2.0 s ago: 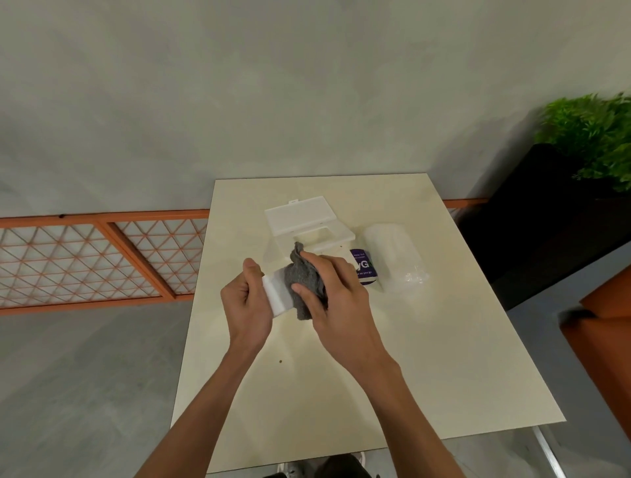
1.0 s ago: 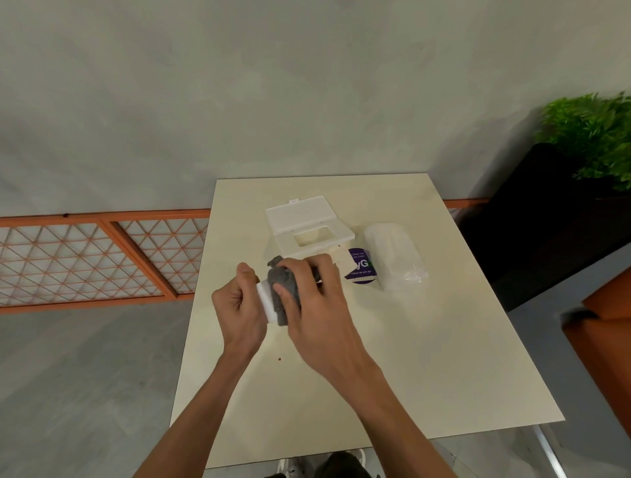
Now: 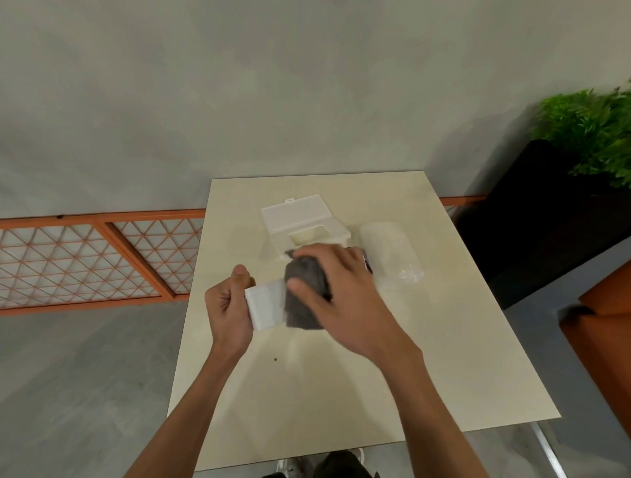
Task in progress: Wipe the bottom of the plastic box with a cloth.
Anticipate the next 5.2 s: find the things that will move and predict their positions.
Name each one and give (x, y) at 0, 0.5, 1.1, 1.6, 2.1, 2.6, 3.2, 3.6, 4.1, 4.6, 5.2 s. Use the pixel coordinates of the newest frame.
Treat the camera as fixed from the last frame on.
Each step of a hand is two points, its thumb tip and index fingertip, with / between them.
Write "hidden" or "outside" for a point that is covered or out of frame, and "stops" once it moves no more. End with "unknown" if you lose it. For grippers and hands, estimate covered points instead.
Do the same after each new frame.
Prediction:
white plastic box: (271, 304) (270, 319) (289, 284) (300, 298) (297, 328) (307, 319) (312, 307) (313, 300) (300, 312) (307, 303) (310, 307)
dark grey cloth: (305, 289) (294, 300) (356, 255) (342, 283) (307, 291) (329, 271) (336, 265) (341, 255) (314, 272) (336, 251) (347, 260)
left hand: (240, 267)/(241, 306) (266, 290)/(261, 315) (279, 312)/(261, 320) (299, 322)/(298, 300) (301, 305)/(306, 294) (307, 302)/(316, 290) (309, 296)/(319, 282) (308, 296)/(318, 279) (303, 291)/(314, 277) (303, 298)/(314, 283) (304, 306)/(316, 293)
right hand: (298, 278)/(299, 257) (282, 298)/(283, 286) (346, 255)/(378, 233) (330, 277)/(348, 262) (307, 305)/(307, 277) (327, 286)/(325, 265) (327, 280)/(327, 257) (335, 266)/(335, 245) (311, 287)/(306, 265) (336, 265)/(329, 243) (339, 245)/(346, 235)

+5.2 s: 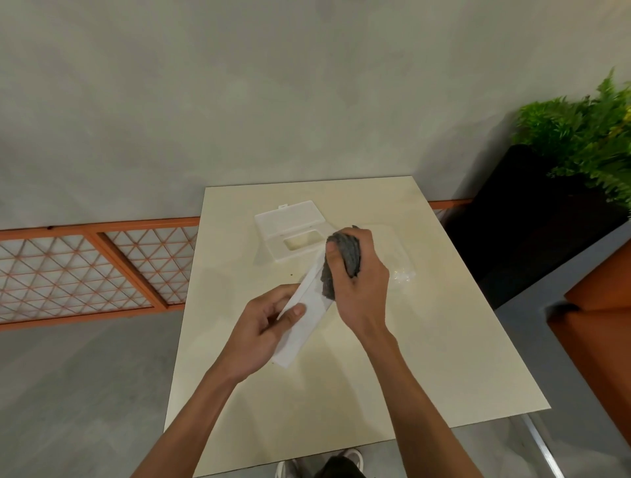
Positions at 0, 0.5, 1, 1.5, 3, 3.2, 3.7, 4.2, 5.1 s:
white plastic box: (307, 306) (311, 338) (306, 301) (300, 320) (286, 303) (283, 301) (283, 301) (291, 297) (295, 306)
dark grey cloth: (341, 259) (324, 281) (363, 267) (335, 286) (355, 286) (355, 279) (326, 281) (326, 271) (329, 278)
left hand: (301, 305)/(313, 292) (309, 307)/(318, 297) (295, 298)/(294, 298) (298, 286)/(300, 293) (238, 259)/(256, 273) (233, 263)/(254, 287) (235, 261)/(247, 304) (256, 264)/(254, 309) (266, 267)/(260, 312)
right hand: (334, 245)/(340, 235) (314, 277)/(320, 259) (370, 249)/(366, 246) (328, 278)/(337, 264) (360, 270)/(345, 257) (356, 261)/(357, 245) (324, 279)/(319, 268) (323, 274)/(327, 260) (326, 274)/(324, 269)

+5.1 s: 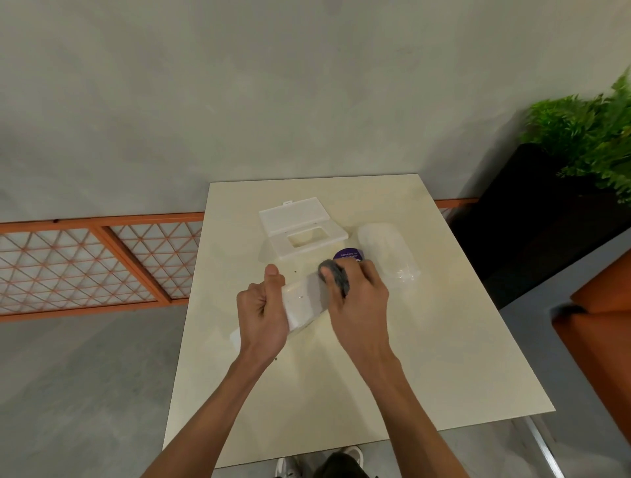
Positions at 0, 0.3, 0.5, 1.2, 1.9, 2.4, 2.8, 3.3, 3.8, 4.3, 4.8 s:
white plastic box: (300, 304) (303, 302) (292, 311) (291, 313) (291, 319) (293, 327) (295, 320) (297, 316) (300, 327) (297, 318) (305, 327)
dark grey cloth: (334, 276) (333, 275) (308, 293) (307, 297) (309, 294) (327, 285) (317, 282) (326, 271) (334, 273) (326, 275) (345, 272)
left hand: (272, 264)/(265, 309) (277, 263)/(272, 307) (274, 263)/(274, 308) (273, 260)/(270, 304) (278, 252)/(276, 294) (303, 283)/(307, 286) (304, 282)/(307, 287) (303, 291)/(301, 301) (311, 296)/(303, 308) (305, 283)/(308, 289) (311, 293)/(305, 307)
right hand: (331, 272)/(330, 266) (328, 268)/(326, 265) (305, 288)/(301, 279) (304, 298)/(298, 280) (306, 295)/(303, 272) (326, 279)/(327, 259) (319, 286)/(313, 269) (319, 266)/(317, 259) (332, 261)/(335, 270) (320, 274)/(319, 267) (345, 259)/(340, 264)

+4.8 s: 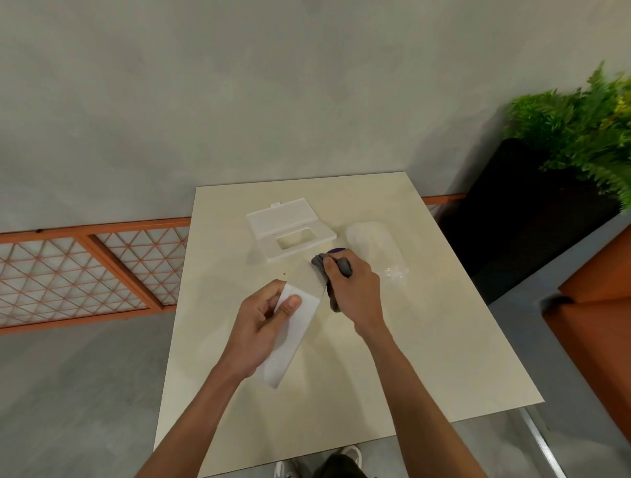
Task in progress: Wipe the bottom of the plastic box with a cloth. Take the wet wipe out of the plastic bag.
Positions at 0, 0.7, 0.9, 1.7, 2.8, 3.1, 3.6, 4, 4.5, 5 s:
white plastic box: (292, 329) (281, 322) (280, 321) (252, 317) (248, 337) stops
dark grey cloth: (330, 273) (326, 283) (305, 279) (319, 328) (335, 334) (358, 322) (369, 322) stops
left hand: (295, 296)/(290, 310) (287, 290)/(271, 308) (290, 283)/(280, 301) (292, 313)/(296, 313) (281, 327)/(284, 327) (339, 314)/(336, 308) (368, 328)/(360, 318) (364, 261)/(357, 274) (369, 246)/(364, 259) (375, 250)/(370, 253)
right hand: (330, 259)/(326, 265) (329, 262)/(319, 270) (300, 272)/(297, 271) (321, 314)/(325, 313) (339, 316)/(345, 313) (363, 303)/(370, 301) (375, 310)/(374, 311) (419, 270)/(414, 272) (394, 243)/(399, 247) (409, 253)/(410, 245)

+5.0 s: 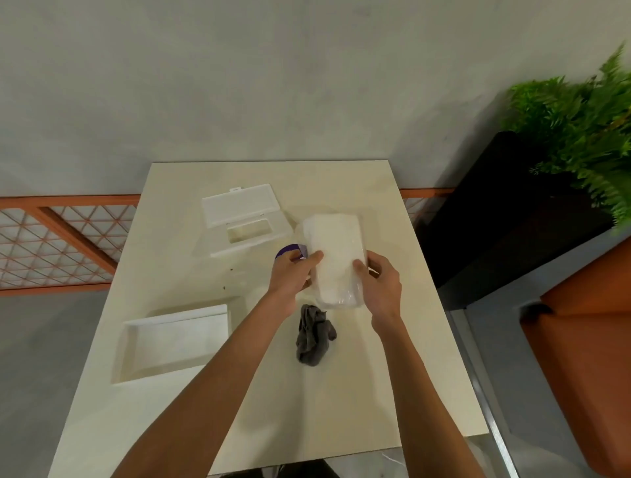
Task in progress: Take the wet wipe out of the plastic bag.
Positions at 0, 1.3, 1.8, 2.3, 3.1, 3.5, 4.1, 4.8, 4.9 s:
clear plastic bag: (334, 260) (240, 433) (256, 423) (258, 415) (258, 404) (253, 406) (253, 410) (258, 407) (258, 408)
left hand: (322, 256)/(318, 257) (236, 405)/(247, 393) (271, 425)/(261, 385) (267, 415)/(281, 411) (292, 414)/(289, 371) (285, 425)/(282, 365) (281, 427)/(278, 372) (285, 419)/(296, 383) (285, 420)/(295, 383)
right hand: (360, 262)/(365, 252) (293, 381)/(278, 376) (312, 378)/(297, 370) (324, 382)/(312, 376) (323, 399)/(319, 393) (268, 405)/(282, 402) (282, 408)/(286, 407) (362, 410)/(354, 407) (361, 410)/(343, 407)

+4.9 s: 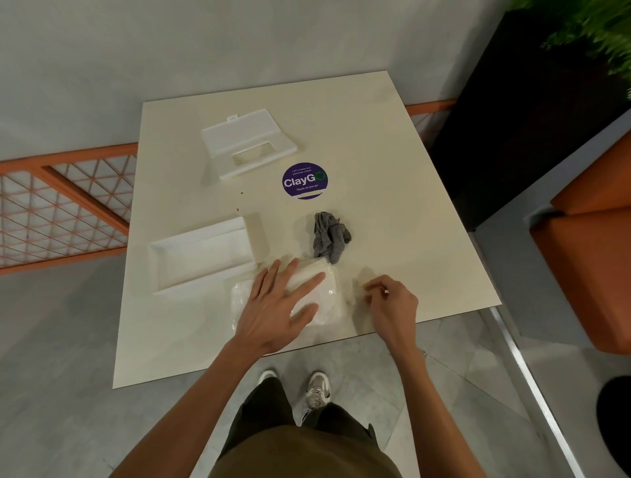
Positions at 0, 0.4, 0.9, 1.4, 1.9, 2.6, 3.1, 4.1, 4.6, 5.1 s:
clear plastic bag: (287, 299) (289, 300) (288, 305) (285, 303) (288, 301) (288, 302) (290, 300) (291, 301) (290, 300) (297, 314)
stack of white wet wipes: hidden hidden hidden hidden (316, 289) (320, 292) (323, 290) (334, 289) (401, 256) (297, 257)
left hand: (312, 303)/(318, 272) (300, 295)/(304, 266) (314, 295)/(308, 279) (324, 284)/(314, 285) (297, 279)/(302, 293) (311, 284)/(304, 288) (324, 318)/(309, 268) (324, 322)/(298, 262) (322, 313)/(301, 266) (269, 257)/(260, 241)
right hand: (381, 292)/(364, 291) (370, 291)/(363, 281) (332, 285)/(324, 274) (340, 299)/(342, 284) (331, 290)/(343, 288) (333, 285)/(338, 293) (331, 289)/(334, 297) (349, 287)/(346, 274) (422, 259)/(423, 250) (325, 268)/(327, 245)

